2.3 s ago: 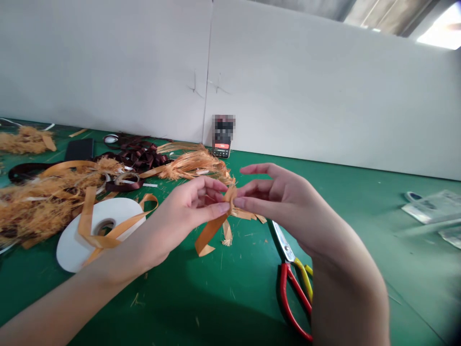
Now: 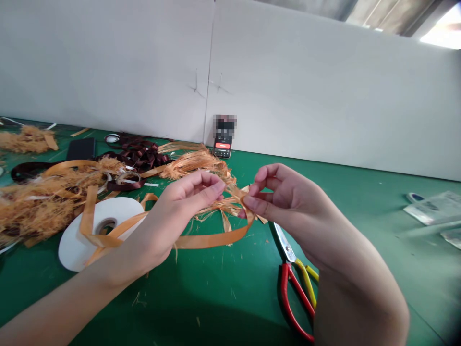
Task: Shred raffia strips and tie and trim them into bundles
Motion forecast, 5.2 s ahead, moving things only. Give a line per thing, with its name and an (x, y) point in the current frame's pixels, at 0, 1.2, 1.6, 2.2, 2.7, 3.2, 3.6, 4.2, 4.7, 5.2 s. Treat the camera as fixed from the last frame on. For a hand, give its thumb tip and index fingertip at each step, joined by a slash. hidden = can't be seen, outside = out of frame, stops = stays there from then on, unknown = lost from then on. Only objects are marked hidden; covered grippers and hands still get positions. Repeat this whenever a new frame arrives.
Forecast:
short orange ribbon strip with frayed end: (230, 236) (220, 251) (222, 225) (226, 256) (230, 265) (230, 228) (233, 223) (209, 252) (209, 248) (207, 247)
left hand: (226, 182)/(225, 188) (211, 179)/(209, 193) (219, 182)/(217, 192) (227, 212)/(222, 229) (216, 198)/(207, 222) (236, 220)/(234, 226) (237, 223)/(236, 227) (243, 232)/(232, 243) (241, 226)/(235, 229) (240, 232)/(231, 236)
right hand: (242, 195)/(260, 184) (238, 203)/(249, 192) (236, 199)/(251, 190) (242, 225)/(258, 218) (239, 237)/(256, 229) (235, 223)/(246, 225) (240, 218)/(234, 220) (250, 205)/(248, 215) (244, 209)/(246, 216) (260, 207)/(256, 214)

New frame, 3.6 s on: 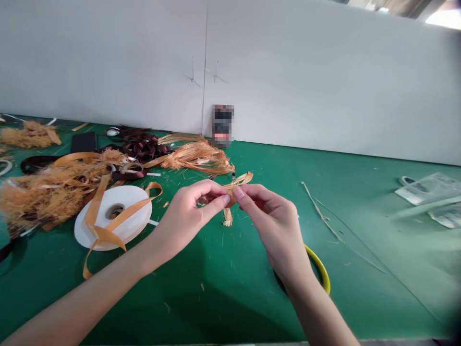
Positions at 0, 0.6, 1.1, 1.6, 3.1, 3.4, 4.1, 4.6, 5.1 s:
short orange ribbon strip with frayed end: (230, 197) (210, 223) (210, 220) (209, 219) (209, 219) (206, 219) (231, 203) (206, 219) (206, 219)
left hand: (234, 196)/(234, 202) (239, 204)/(230, 215) (238, 200)/(233, 204) (237, 205)/(230, 210) (239, 206)/(231, 211) (237, 204)/(230, 208) (239, 211)/(232, 215) (235, 205)/(228, 210) (234, 206)/(226, 212)
right hand: (236, 191)/(232, 195) (246, 182)/(244, 191) (241, 186)/(243, 192) (255, 185)/(251, 189) (250, 175)/(242, 182) (260, 165)/(250, 171) (250, 185)/(241, 197) (252, 182)/(244, 185) (244, 199)/(237, 203)

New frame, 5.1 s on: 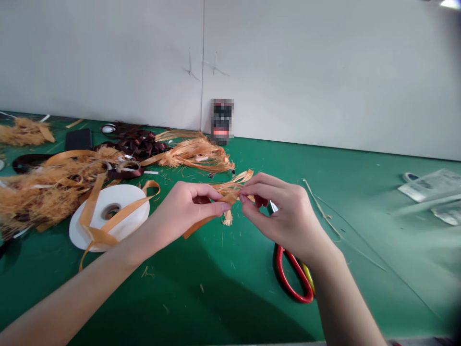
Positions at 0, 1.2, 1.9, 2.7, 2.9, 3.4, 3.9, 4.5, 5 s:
short orange ribbon strip with frayed end: (205, 221) (208, 213) (223, 192) (223, 194) (224, 193) (231, 199) (230, 176) (214, 205) (211, 203)
left hand: (234, 207)/(226, 213) (226, 189)/(220, 192) (228, 164)/(223, 174) (225, 168)/(225, 174) (227, 168)/(228, 176) (232, 177)/(231, 182) (216, 184)/(233, 188) (235, 185)/(235, 174) (230, 177)/(226, 165)
right hand: (245, 199)/(237, 204) (233, 201)/(225, 197) (232, 172)/(229, 179) (235, 172)/(236, 181) (233, 165)/(232, 171) (233, 165)/(237, 175) (238, 166)/(240, 160) (238, 171)/(239, 153) (234, 180)/(243, 162)

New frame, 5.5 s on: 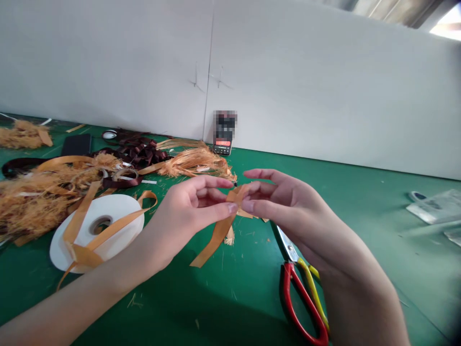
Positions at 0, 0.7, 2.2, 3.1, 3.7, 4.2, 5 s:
short orange ribbon strip with frayed end: (220, 231) (228, 232) (236, 238) (238, 240) (241, 242) (246, 240) (244, 233)
left hand: (239, 201)/(234, 187) (248, 208)/(238, 194) (251, 209)/(240, 201) (251, 213)/(241, 203) (255, 217)/(246, 208) (254, 212)/(244, 203) (254, 202)/(249, 199)
right hand: (238, 198)/(243, 176) (262, 183)/(269, 166) (264, 183)/(265, 169) (268, 184)/(267, 177) (256, 190)/(260, 205) (270, 175)/(273, 192) (252, 185)/(256, 190)

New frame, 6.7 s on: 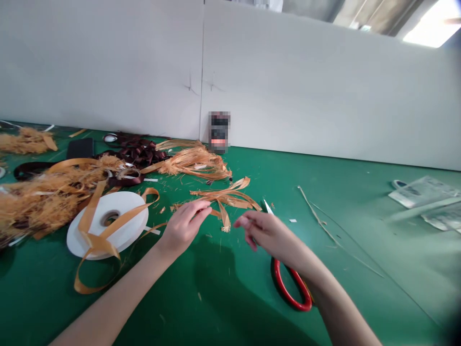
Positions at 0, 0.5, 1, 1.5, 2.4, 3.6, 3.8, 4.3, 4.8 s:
short orange ribbon strip with frayed end: (177, 208) (158, 226) (158, 226) (156, 228) (157, 228) (155, 227) (156, 228) (149, 234) (148, 216)
left hand: (205, 214)/(215, 212) (207, 217)/(213, 216) (208, 214)/(211, 216) (195, 201)/(200, 203) (208, 212)/(209, 216) (205, 206)/(206, 211) (206, 207)/(207, 212) (210, 205)/(213, 207) (218, 170)/(221, 175)
right hand: (237, 221)/(237, 234) (262, 192)/(255, 184) (269, 193)/(262, 226) (238, 218)/(223, 228) (248, 201)/(245, 214) (242, 219)/(238, 185) (237, 217)/(233, 191) (246, 205)/(246, 184) (275, 133)/(250, 132)

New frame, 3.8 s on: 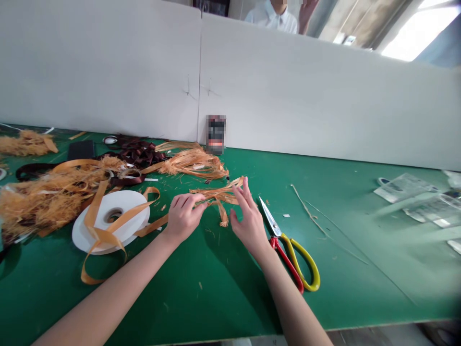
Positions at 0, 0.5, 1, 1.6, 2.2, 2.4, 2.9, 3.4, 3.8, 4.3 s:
short orange ribbon strip with frayed end: (158, 223) (153, 227) (152, 210) (151, 187) (161, 179) (229, 181) (224, 185) (211, 170) (221, 165) (215, 158)
left hand: (205, 203)/(206, 208) (209, 200)/(212, 202) (217, 167)/(219, 171) (215, 167)/(214, 172) (217, 171)/(223, 174) (228, 185)/(225, 185) (227, 185)/(223, 184) (214, 170)/(215, 169) (218, 170)/(218, 170) (213, 160)/(210, 159)
right hand: (234, 211)/(230, 187) (242, 201)/(242, 181) (265, 133)/(244, 133) (243, 170)/(230, 137) (262, 138)/(242, 149) (250, 159)/(240, 127) (278, 126)/(252, 125) (248, 190)/(219, 187) (241, 165)/(238, 161) (256, 152)/(248, 131)

